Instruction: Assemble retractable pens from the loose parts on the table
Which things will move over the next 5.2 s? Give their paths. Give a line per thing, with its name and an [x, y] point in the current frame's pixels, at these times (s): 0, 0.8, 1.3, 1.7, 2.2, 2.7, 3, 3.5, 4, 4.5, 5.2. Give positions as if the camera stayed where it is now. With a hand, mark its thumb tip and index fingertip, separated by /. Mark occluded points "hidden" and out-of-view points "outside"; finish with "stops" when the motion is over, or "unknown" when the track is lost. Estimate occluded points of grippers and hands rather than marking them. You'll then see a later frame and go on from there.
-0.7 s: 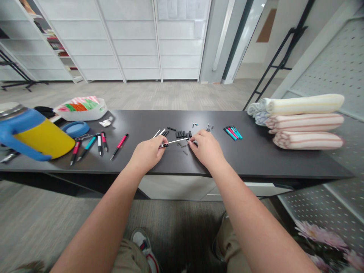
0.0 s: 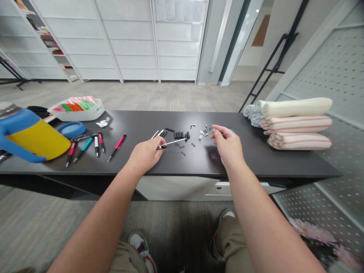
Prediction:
silver pen tip cone: [200, 137] [200, 137] [200, 136] [200, 136] [202, 137] [202, 139] [202, 138] [202, 138] [200, 139] [188, 143] [172, 147]
left hand: [161, 148]/[163, 147] [161, 148]/[163, 147] [160, 150]/[163, 148] [161, 149]/[163, 148] [161, 149]/[163, 148] [161, 150]/[163, 149] [162, 150]/[164, 149] [162, 150]/[164, 149] [162, 150]/[164, 149] [171, 151]/[166, 147] [170, 151]/[167, 150]
right hand: [214, 130]/[213, 127] [203, 142]/[203, 139] [201, 140]/[201, 138] [202, 138]/[202, 138] [204, 139]/[205, 140] [203, 141]/[204, 142] [203, 141]/[204, 141] [202, 141]/[203, 142] [200, 142]/[200, 144] [192, 145]/[191, 145] [175, 150]/[173, 152]

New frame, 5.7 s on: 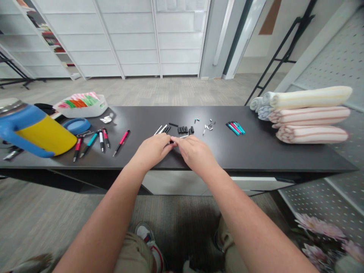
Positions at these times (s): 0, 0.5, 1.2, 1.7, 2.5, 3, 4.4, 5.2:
white pen barrel with black grip: [171, 142] [164, 138] [166, 135] [172, 141] [172, 140] [172, 140] [172, 143] [164, 133]
left hand: [173, 144]/[170, 146] [170, 139]/[169, 141] [169, 138]/[171, 140] [174, 143]/[173, 144] [172, 143]/[172, 144] [174, 143]/[173, 145] [173, 146]/[174, 143] [172, 139]/[166, 134]
right hand: [180, 146]/[170, 139] [179, 151]/[168, 135] [179, 149]/[167, 134] [179, 143]/[177, 143] stops

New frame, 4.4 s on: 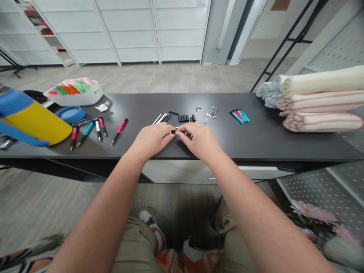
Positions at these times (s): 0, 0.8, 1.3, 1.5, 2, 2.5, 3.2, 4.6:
white pen barrel with black grip: [172, 132] [162, 120] [165, 118] [164, 118] [159, 117] [158, 117] [180, 132] [176, 126]
silver pen tip cone: [176, 130] [176, 130] [177, 129] [176, 129] [176, 129] [185, 123] [200, 124] [192, 121]
left hand: [172, 135]/[174, 132] [171, 127]/[165, 121] [174, 123]/[169, 119] [173, 122]/[168, 119] [169, 116]/[164, 117] [166, 117]/[163, 118] [185, 138]/[184, 134] [184, 126]/[184, 128]
right hand: [178, 133]/[178, 135] [176, 135]/[177, 135] [178, 133]/[179, 134] [178, 133]/[178, 135] [178, 133]/[179, 135] [184, 126]/[185, 129] [199, 121]/[200, 129] [191, 121]/[194, 123]

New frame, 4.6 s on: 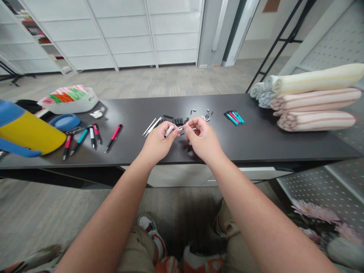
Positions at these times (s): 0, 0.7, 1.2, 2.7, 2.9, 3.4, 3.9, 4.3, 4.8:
white pen barrel with black grip: [169, 131] [168, 130] [166, 130] [157, 124] [162, 125] [157, 126] [166, 127] [160, 126] [161, 126]
silver pen tip cone: [185, 125] [182, 127] [181, 127] [174, 136] [175, 135] [171, 138] hidden hidden hidden
left hand: [177, 131]/[177, 133] [178, 129]/[177, 132] [179, 128]/[177, 133] [168, 116]/[170, 129] [172, 119]/[172, 132] [162, 115]/[169, 127] [174, 121]/[176, 131] [168, 116]/[171, 129] [175, 118]/[170, 129]
right hand: [184, 126]/[187, 127] [181, 127]/[182, 127] [180, 127]/[181, 127] [174, 138]/[176, 140] stops

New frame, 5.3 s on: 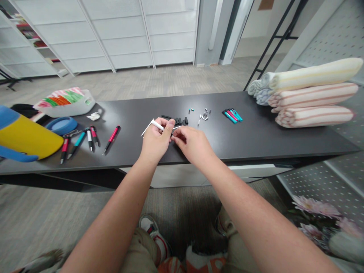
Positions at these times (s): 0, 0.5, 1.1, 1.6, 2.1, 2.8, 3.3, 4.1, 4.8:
white pen barrel with black grip: [160, 127] [163, 128] [165, 128] [168, 126] [172, 127] [174, 128] [167, 129] [167, 130] [173, 131]
left hand: [175, 120]/[170, 130] [179, 124]/[174, 133] [179, 125]/[176, 133] [177, 121]/[174, 135] [181, 123]/[175, 136] [182, 127]/[177, 135] [174, 134]/[173, 137] [173, 137]/[171, 138] [174, 140]/[171, 139]

